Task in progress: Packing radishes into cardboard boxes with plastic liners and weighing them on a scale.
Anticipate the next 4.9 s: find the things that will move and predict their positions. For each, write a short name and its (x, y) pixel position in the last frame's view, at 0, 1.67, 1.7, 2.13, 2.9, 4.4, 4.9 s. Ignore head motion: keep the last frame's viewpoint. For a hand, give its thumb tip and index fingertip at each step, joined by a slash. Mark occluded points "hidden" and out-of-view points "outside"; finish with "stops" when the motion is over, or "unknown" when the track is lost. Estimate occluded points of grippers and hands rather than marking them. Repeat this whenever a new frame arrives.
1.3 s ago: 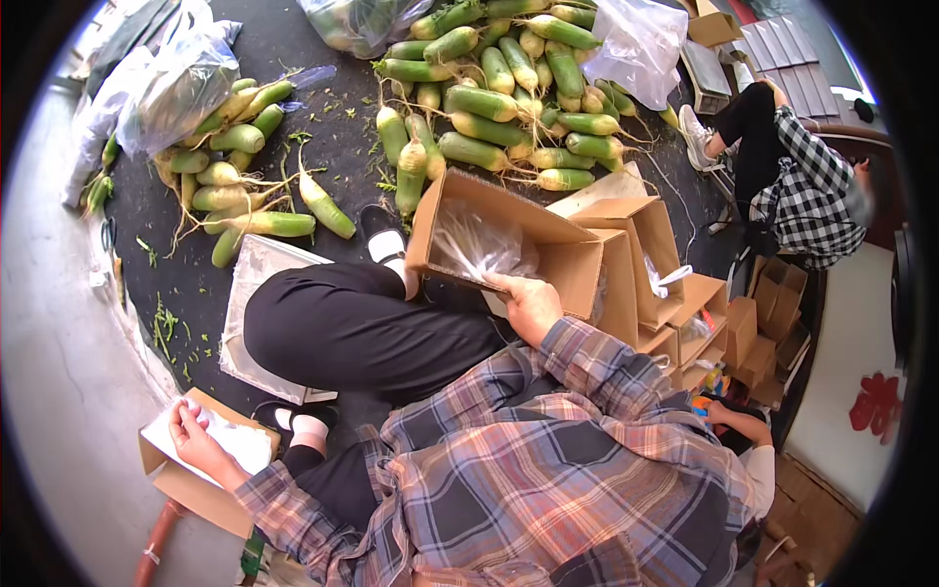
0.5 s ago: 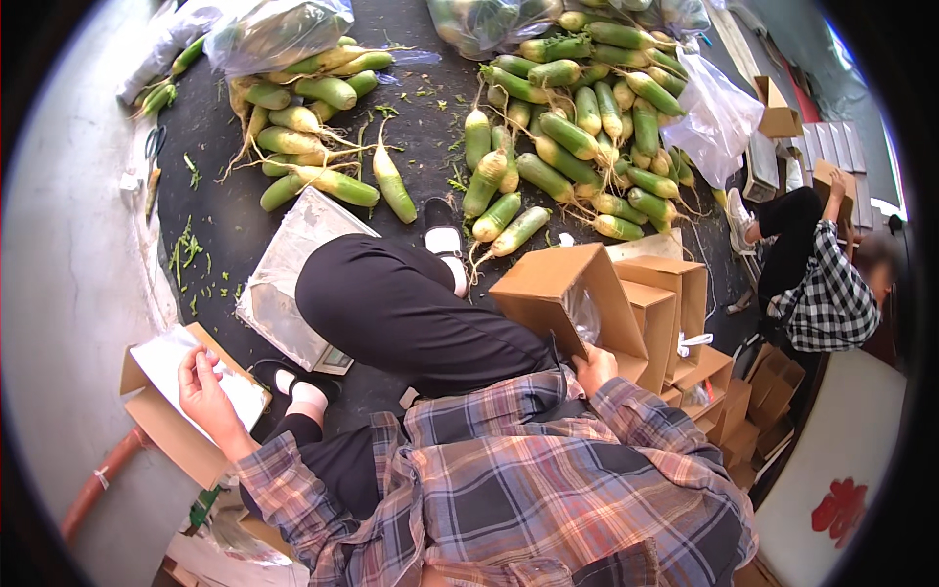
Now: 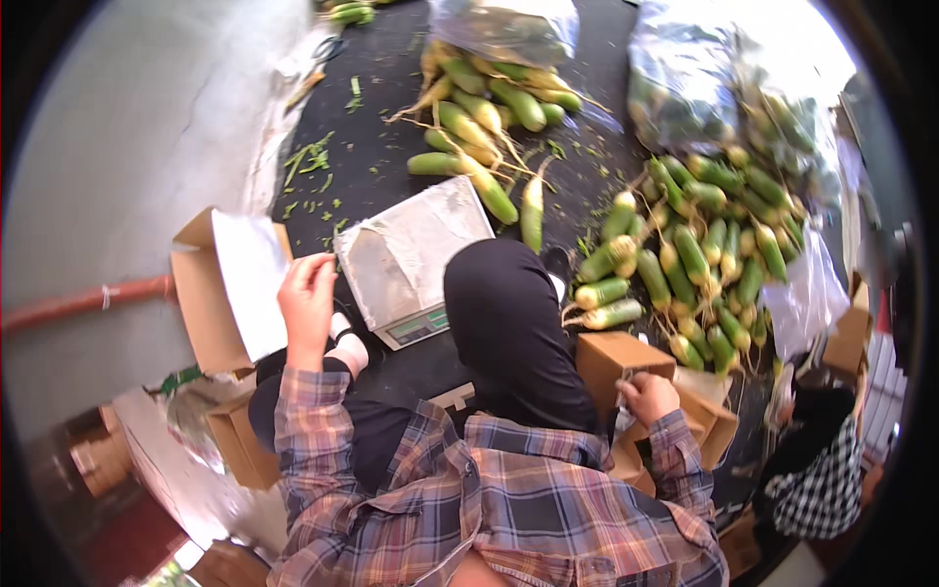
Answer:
open cardboard box: hidden hidden hidden hidden hidden (221, 512) (150, 494)
left hand: (330, 264)/(333, 259) (267, 351)/(264, 344) (273, 360)/(270, 354) (288, 429)/(284, 425) (239, 578)/(230, 578) (236, 464)/(230, 460) (223, 516)/(210, 511)
right hand: (617, 385)/(632, 388) (535, 110)/(544, 136) (505, 118)/(510, 137) (449, 192)/(437, 182) (441, 200)/(428, 188) (214, 232)/(200, 215) (231, 294)/(217, 280)

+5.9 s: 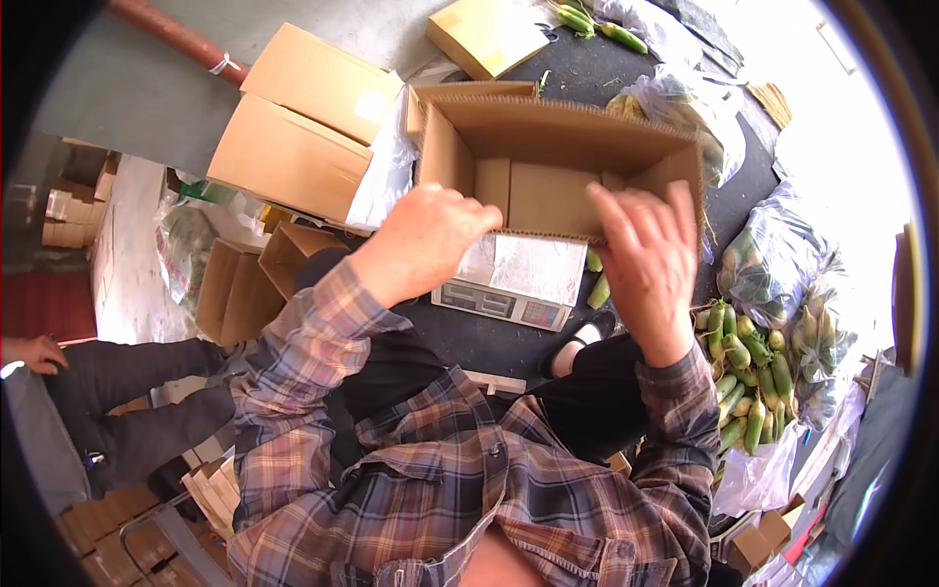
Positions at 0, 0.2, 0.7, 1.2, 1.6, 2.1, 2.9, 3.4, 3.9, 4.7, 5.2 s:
open cardboard box: (558, 169) (539, 215) (524, 222) (525, 216) (526, 210) (532, 210) (519, 211) stops
clear plastic liner bag: hidden hidden hidden hidden (392, 152) (379, 157) (426, 128) (438, 132) (542, 171) (594, 239) (596, 230)
taped brown cardboard box: (291, 158) (291, 158) (279, 155) (253, 197) (265, 170) stops
taped brown cardboard box: (323, 82) (323, 82) (323, 82) (306, 106) (327, 89) stops
left hand: (464, 232)/(482, 225) (471, 253)/(488, 245) (378, 188)/(382, 143) (331, 211)/(338, 194) (395, 190)/(396, 180) (397, 184)/(394, 180) (396, 180)/(409, 167) (378, 180)/(371, 141) (397, 174)/(400, 153) (521, 203)/(508, 217) (521, 205)/(522, 213)
right hand: (605, 247)/(599, 199) (571, 267)/(565, 266) (532, 277)/(533, 266) (532, 279)/(531, 264) (525, 275)/(528, 263) (519, 276)/(525, 265) (424, 142)/(409, 161) (454, 144)/(454, 159) (624, 188)/(606, 193) (657, 270)/(656, 269) (679, 252)/(694, 239)

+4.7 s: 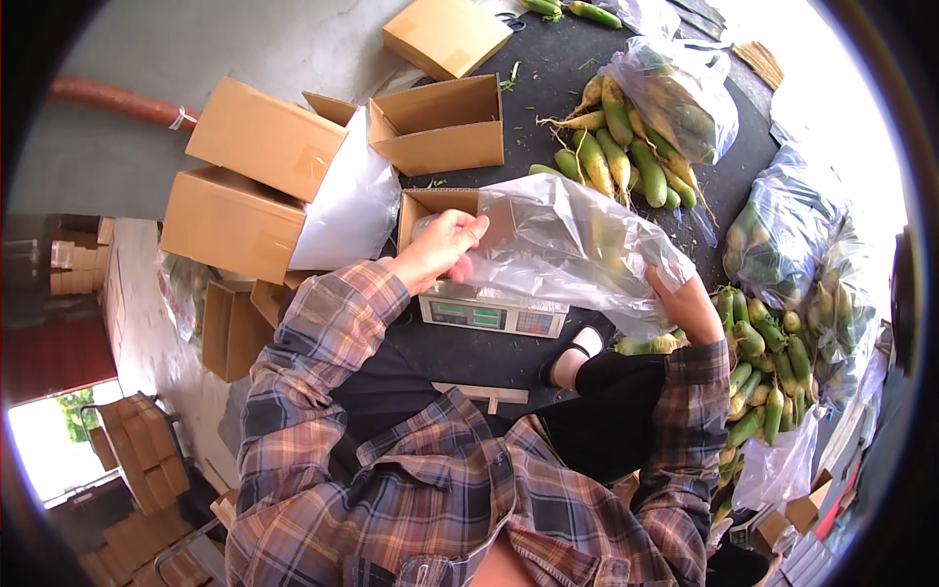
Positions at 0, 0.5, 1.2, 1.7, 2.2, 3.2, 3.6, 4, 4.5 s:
clear plastic liner bag: (572, 247) (575, 236) (553, 228) (534, 237) (522, 164) (535, 84) (455, 179) (449, 292) (466, 277)
left hand: (485, 219)/(480, 232) (488, 220)/(491, 228) (505, 204)/(503, 227) (508, 210)/(504, 224) (354, 169)/(338, 166) (314, 177)/(324, 142) (259, 223)/(261, 179) (261, 325)/(255, 263) (315, 293)/(312, 231)
right hand: (648, 272)/(647, 270) (672, 247)/(688, 230) (509, 235)/(514, 233) (500, 228)/(517, 227) (701, 175)/(688, 161) (669, 176)/(661, 147) (657, 200)/(651, 156) (613, 230)/(601, 208) (569, 298)/(557, 275)

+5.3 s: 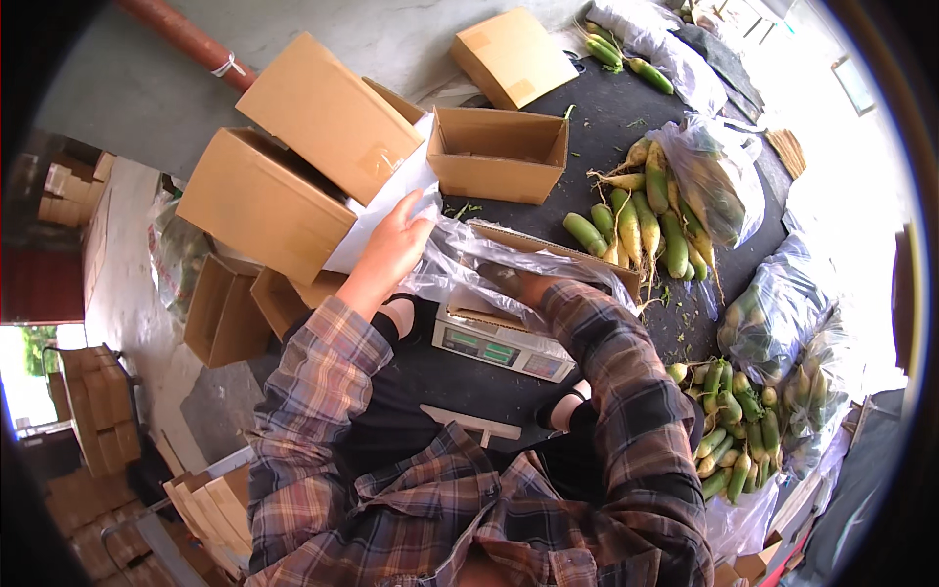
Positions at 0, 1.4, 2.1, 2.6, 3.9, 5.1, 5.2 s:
open cardboard box: (536, 279) (545, 279) (554, 294) (533, 287) (560, 281) (545, 289) (538, 296)
clear plastic liner bag: (506, 276) (535, 271) (554, 300) (526, 285) (548, 304) (541, 294) (535, 300)
green and yellow radish: (656, 179) (656, 179) (656, 179) (656, 179) (658, 172) (604, 197) (548, 218)
left hand: (426, 221)/(417, 197) (437, 243)/(426, 214) (460, 249)/(456, 216) (445, 241)/(453, 227) (475, 270)/(479, 213) (458, 284)/(473, 226) (455, 289)/(470, 228)
right hand: (507, 294)/(513, 271) (477, 297)/(489, 282) (612, 307)/(625, 289) (593, 330)/(616, 295) (643, 200)/(663, 195) (599, 294)/(602, 216) (567, 306)/(568, 239)

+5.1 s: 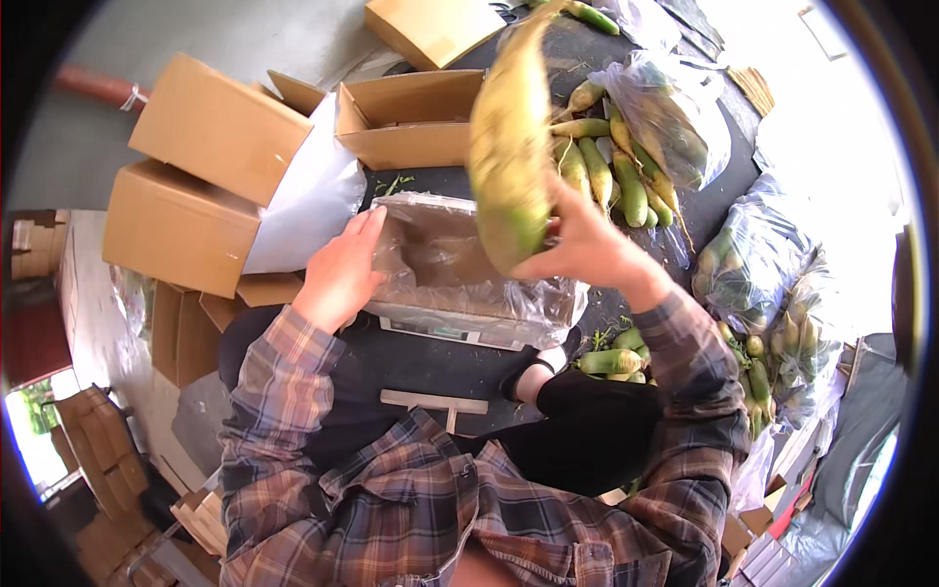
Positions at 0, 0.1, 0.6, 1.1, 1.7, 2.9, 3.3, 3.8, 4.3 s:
open cardboard box: (472, 264) (468, 271) (473, 258) (469, 263) (469, 263) (463, 257) (476, 259) (493, 261) (493, 261)
clear plastic liner bag: (472, 269) (468, 275) (471, 262) (466, 269) (466, 269) (462, 264) (474, 267) (477, 284) (527, 291)
green and yellow radish: (511, 154) (454, 187) (463, 259) (473, 265) (473, 265) (469, 270) (474, 269) (465, 279) hidden
left hand: (377, 272)/(381, 208) (375, 277)/(379, 211) (366, 266)/(377, 211) (364, 219)/(357, 181) (352, 203)/(341, 178) (342, 225)/(358, 227) (351, 221)/(363, 223) (300, 213)/(310, 216) (388, 296)/(400, 286)
right hand: (524, 266)/(521, 175) (494, 282)/(485, 206) (509, 282)/(503, 261) (530, 265)/(524, 229) (601, 266)/(605, 245) (574, 277)/(569, 279) (584, 275)/(574, 277) (642, 257)/(620, 266) (427, 344)/(453, 236)

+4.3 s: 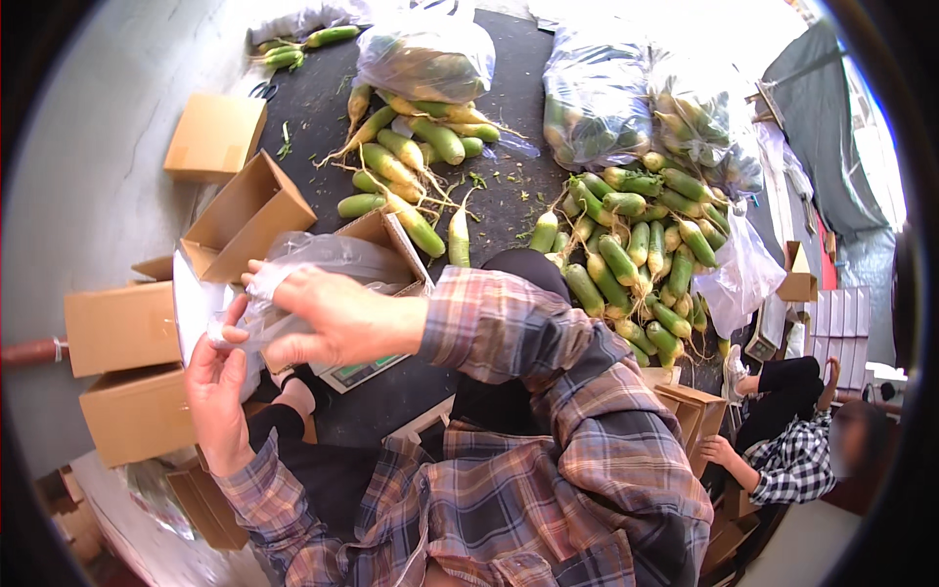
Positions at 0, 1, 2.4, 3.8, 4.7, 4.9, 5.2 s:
open cardboard box: (359, 264) (359, 264) (359, 264) (327, 260) (740, 330) (744, 389) (742, 436)
clear plastic liner bag: (315, 279) (307, 309) (313, 305) (304, 275) hidden hidden hidden
left hand: (237, 350)/(243, 339) (264, 308)/(266, 303) (279, 302)/(298, 300) (186, 300)/(185, 285) (223, 274)/(226, 261) (237, 266)/(243, 255) (248, 265)/(254, 254)
right hand: (279, 363)/(255, 284) (343, 287)/(331, 290) (330, 290)/(314, 282) (312, 302)/(313, 297) (749, 347)/(754, 332) (758, 403)/(760, 390) (755, 438)/(761, 430)

